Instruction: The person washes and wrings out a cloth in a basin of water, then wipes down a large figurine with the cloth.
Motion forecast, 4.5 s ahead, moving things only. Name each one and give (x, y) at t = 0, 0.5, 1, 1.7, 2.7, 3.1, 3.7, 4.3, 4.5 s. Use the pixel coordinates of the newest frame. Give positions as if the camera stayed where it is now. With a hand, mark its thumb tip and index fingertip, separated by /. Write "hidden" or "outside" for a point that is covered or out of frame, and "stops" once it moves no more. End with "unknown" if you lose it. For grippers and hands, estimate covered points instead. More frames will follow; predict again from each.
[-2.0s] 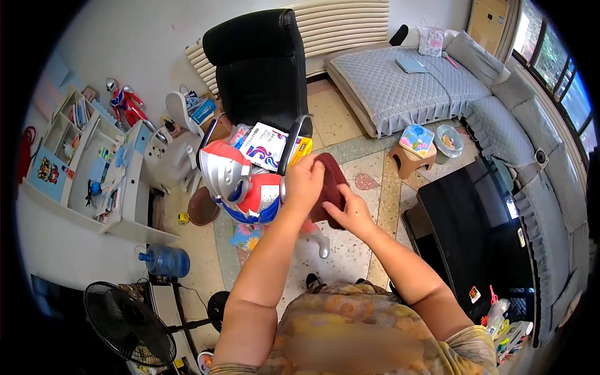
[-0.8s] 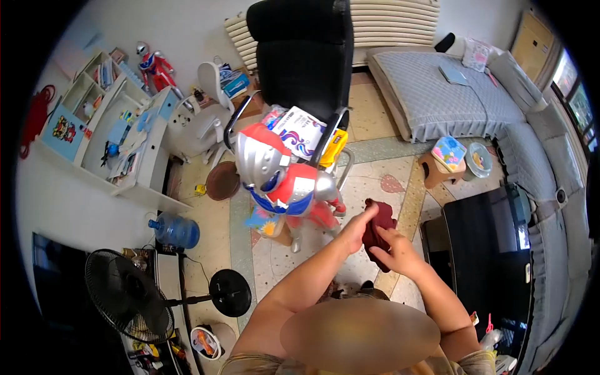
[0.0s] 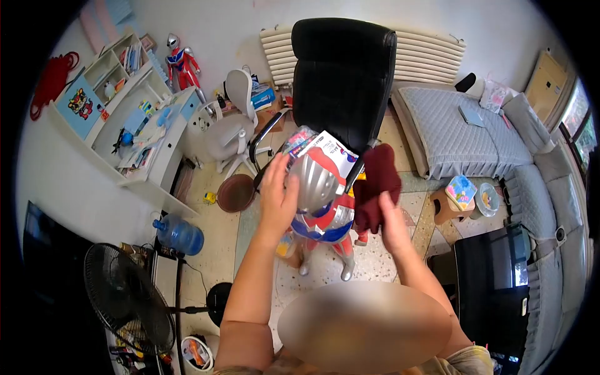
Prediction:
dark red cloth: (378, 183) (317, 147) (321, 147) (332, 169) (324, 166) (335, 171) (333, 175) (364, 197) (347, 179)
large red and silver Ultraman figurine: (322, 206) (320, 206) (323, 198) (319, 205) (320, 207) (321, 201) (313, 196) (321, 193) (318, 192)
left hand: (293, 178)/(288, 157) (307, 166)/(306, 149) (306, 171)/(307, 150) (305, 180)/(306, 160) (304, 175)/(305, 156) (306, 174)/(307, 155) (303, 169)/(305, 152) (305, 168)/(305, 150) (314, 172)/(307, 151)
right hand: (379, 194)/(375, 182) (317, 157)/(325, 145) (327, 141)/(322, 156) (332, 157)/(331, 164) (327, 167)/(328, 151) (330, 148)/(326, 148) (309, 214)/(314, 188) (381, 190)/(365, 186) (347, 189)/(351, 176)

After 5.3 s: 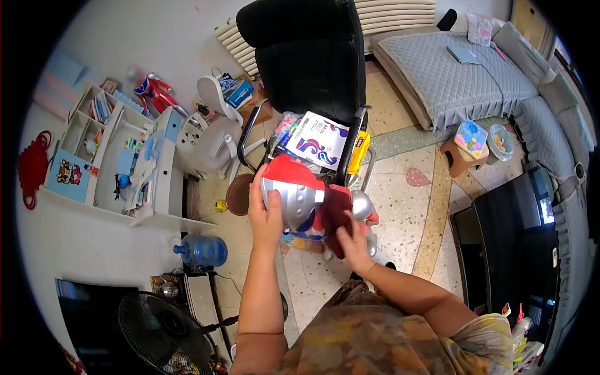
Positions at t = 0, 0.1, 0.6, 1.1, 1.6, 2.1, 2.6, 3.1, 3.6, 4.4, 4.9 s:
dark red cloth: (336, 216) (347, 207) (328, 191) (260, 173) (281, 158) (277, 165) (273, 166) (191, 162) (200, 208) (257, 177) (248, 189)
large red and silver Ultraman figurine: (300, 202) (301, 202) (300, 203) (289, 214) (273, 213) (272, 224) (267, 233) (263, 235) (263, 235) (259, 232) (264, 234)
left hand: (274, 190)/(265, 169) (274, 191)/(266, 169) (276, 195)/(263, 172) (280, 196)/(239, 178) (280, 199)/(231, 185) (280, 201)/(232, 187) (280, 203)/(231, 190) (230, 196)/(232, 173) (180, 220)/(187, 184) (256, 181)/(264, 166) (262, 208)/(251, 183)
right hand: (339, 230)/(345, 212) (357, 205)/(350, 196) (323, 163)/(313, 170) (259, 167)/(257, 163) (282, 149)/(279, 159) (275, 161)/(279, 160) (264, 147)/(266, 165) (172, 104)/(166, 131) (178, 170)/(190, 171) (281, 180)/(284, 167) (287, 177)/(288, 165)

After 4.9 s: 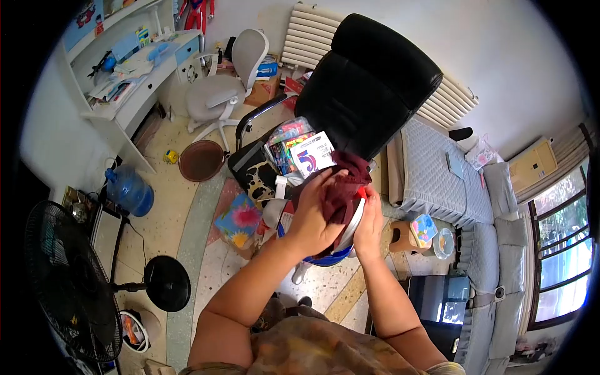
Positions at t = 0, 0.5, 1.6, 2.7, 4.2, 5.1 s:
dark red cloth: (343, 187) (342, 197) (309, 201) (338, 183) (327, 185) (300, 229)
large red and silver Ultraman figurine: (328, 239) (337, 234) (339, 224) (336, 226) (326, 229) (321, 227)
left hand: (348, 214)/(351, 184) (350, 222)/(347, 188) (283, 186)/(309, 176) (346, 181)/(348, 174) (334, 206)/(329, 179) (321, 238)/(309, 223)

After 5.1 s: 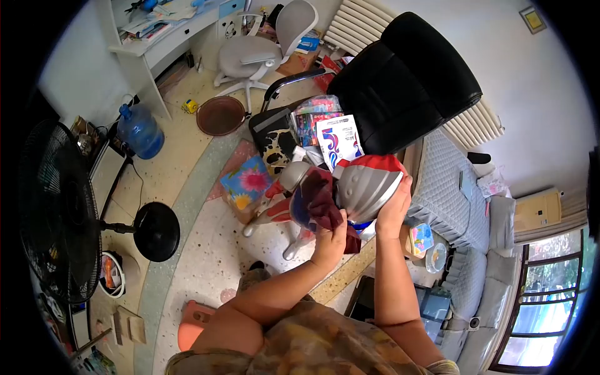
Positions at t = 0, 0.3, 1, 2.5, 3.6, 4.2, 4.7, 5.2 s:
dark red cloth: (322, 200) (318, 193) (323, 198) (331, 238) (326, 229) (344, 244) (361, 264) (374, 275)
large red and silver Ultraman figurine: (351, 199) (350, 197) (344, 195) (350, 215) (352, 222) (353, 217) (356, 216) (363, 214)
left hand: (342, 214)/(332, 197) (344, 216)/(328, 191) (320, 197)/(327, 193) (346, 248)/(334, 227) (313, 215)/(327, 196) (318, 244)/(331, 221) (343, 260)/(355, 243) (374, 268)/(379, 259)

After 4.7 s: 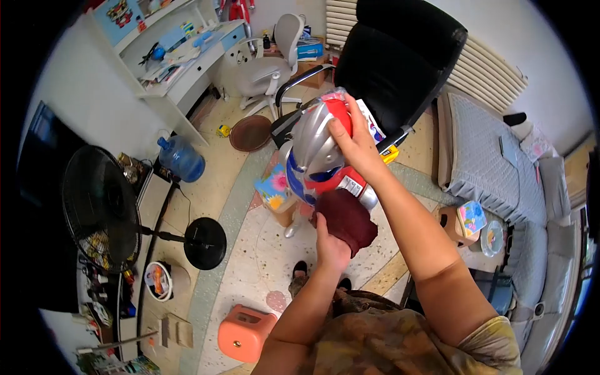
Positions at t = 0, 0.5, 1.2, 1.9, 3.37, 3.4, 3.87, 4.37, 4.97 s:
dark red cloth: (346, 219) (368, 234) (354, 170) (355, 170) (364, 169) (364, 170) (350, 188) (366, 182) (375, 206)
large red and silver Ultraman figurine: (323, 164) (334, 163) hidden hidden hidden hidden hidden (327, 160) (337, 166)
left hand: (319, 212)/(338, 198) (361, 221)/(372, 215) unknown
right hand: (328, 127)/(347, 102) (371, 232)/(367, 217) (349, 181)/(368, 157) (356, 157)/(354, 167) (346, 171)/(359, 159) (346, 174)/(360, 160) (329, 206)/(332, 189) (366, 189)/(377, 179) (381, 207)/(380, 200)

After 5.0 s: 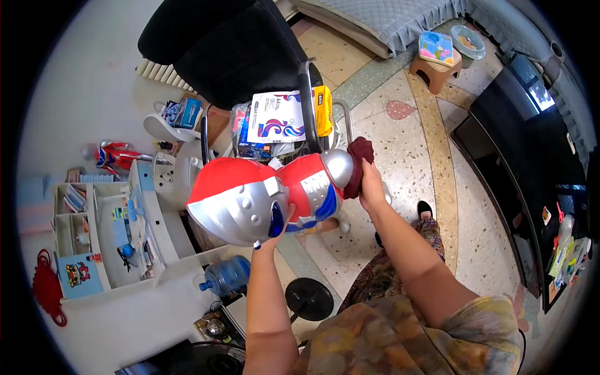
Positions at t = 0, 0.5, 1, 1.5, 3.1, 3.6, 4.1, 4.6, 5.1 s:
dark red cloth: (358, 164) (309, 170) (308, 167) (327, 168) (398, 180) (360, 159) (367, 171) (348, 158) (385, 184)
left hand: (294, 206)/(276, 191) (294, 208)/(280, 191) (291, 208)/(281, 190) (295, 202)/(276, 185) (295, 211)/(280, 196) (290, 208)/(270, 208) (261, 215)/(259, 211) stops
right hand: (363, 159)/(356, 153) (309, 169)/(309, 155) (306, 165)/(298, 149) (317, 154)/(318, 148) (387, 183)/(380, 167) (364, 180)/(352, 144) (365, 181)/(361, 158) (356, 175)/(348, 150) (382, 190)/(381, 173)

